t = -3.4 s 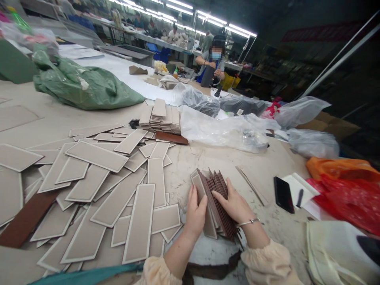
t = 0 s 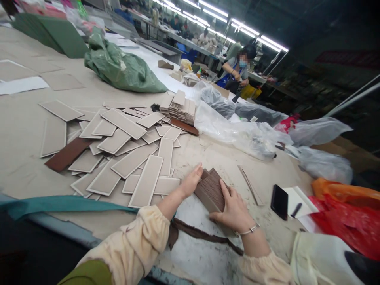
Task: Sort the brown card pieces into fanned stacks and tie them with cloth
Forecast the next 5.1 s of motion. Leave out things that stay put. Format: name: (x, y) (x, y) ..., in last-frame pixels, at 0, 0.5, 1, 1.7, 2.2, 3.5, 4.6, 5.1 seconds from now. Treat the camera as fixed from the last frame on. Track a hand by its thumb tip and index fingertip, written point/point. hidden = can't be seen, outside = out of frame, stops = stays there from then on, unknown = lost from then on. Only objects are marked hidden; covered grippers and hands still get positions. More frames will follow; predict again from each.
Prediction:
thick stack of brown cards: (211, 192) (222, 196) (250, 271) (218, 254) (222, 280) (218, 264) outside outside
dark brown cloth strip: (202, 235) (202, 235) (210, 234) (187, 230) (192, 230) hidden (261, 240) hidden
left hand: (201, 166)/(202, 162) (204, 170)/(206, 168) (214, 235)/(215, 230) (204, 174)/(209, 172) (182, 236)/(183, 230) (203, 228)/(207, 213) (221, 229)/(216, 205) (219, 235)/(214, 210)
right hand: (211, 213)/(222, 179) (223, 208)/(237, 177) (234, 261)/(269, 236) (207, 233)/(237, 220) (208, 238)/(240, 222) (205, 224)/(238, 213) (285, 251)/(273, 242) unknown

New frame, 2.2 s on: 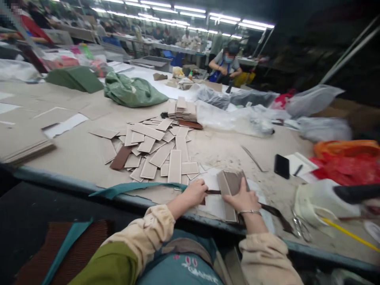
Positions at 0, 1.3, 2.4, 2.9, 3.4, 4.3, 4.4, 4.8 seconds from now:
thick stack of brown cards: (233, 192) (230, 187) (255, 195) (248, 186) (240, 176) (229, 171) stops
dark brown cloth strip: (214, 192) hidden (268, 194) hidden hidden hidden hidden hidden
thin bunch of beige-backed brown cards: (175, 166) (175, 166) (175, 166) (175, 166) (175, 166) (181, 161) (181, 161) (196, 153)
left hand: (208, 195)/(207, 193) (221, 187)/(222, 178) (233, 187)/(228, 174) (232, 187)/(226, 175) (180, 175)/(174, 162) (178, 164)/(178, 156) (178, 164)/(178, 156) (185, 154)/(185, 149)
right hand: (226, 193)/(246, 179) (222, 185)/(244, 175) (284, 194)/(277, 193) unknown

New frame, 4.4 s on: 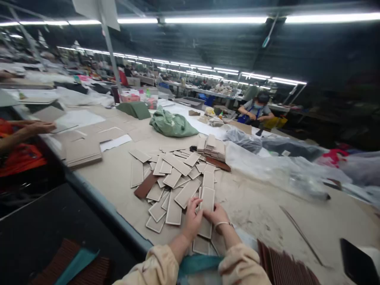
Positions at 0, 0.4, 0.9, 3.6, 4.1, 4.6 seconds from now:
thin bunch of beige-backed brown cards: (207, 211) (226, 206) (229, 198) (175, 169) (177, 178) (187, 166)
left hand: (200, 210)/(202, 201) (212, 203)/(213, 196) (214, 188)/(211, 183) unknown

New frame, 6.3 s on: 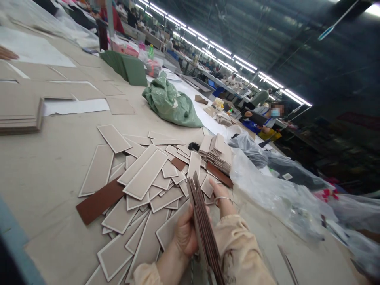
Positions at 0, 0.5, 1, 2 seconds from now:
thin bunch of beige-backed brown cards: (204, 230) (199, 225) (192, 226) (202, 226)
left hand: (193, 205)/(203, 205) (190, 203)/(202, 203) (186, 208)/(202, 209) (193, 199)/(202, 201)

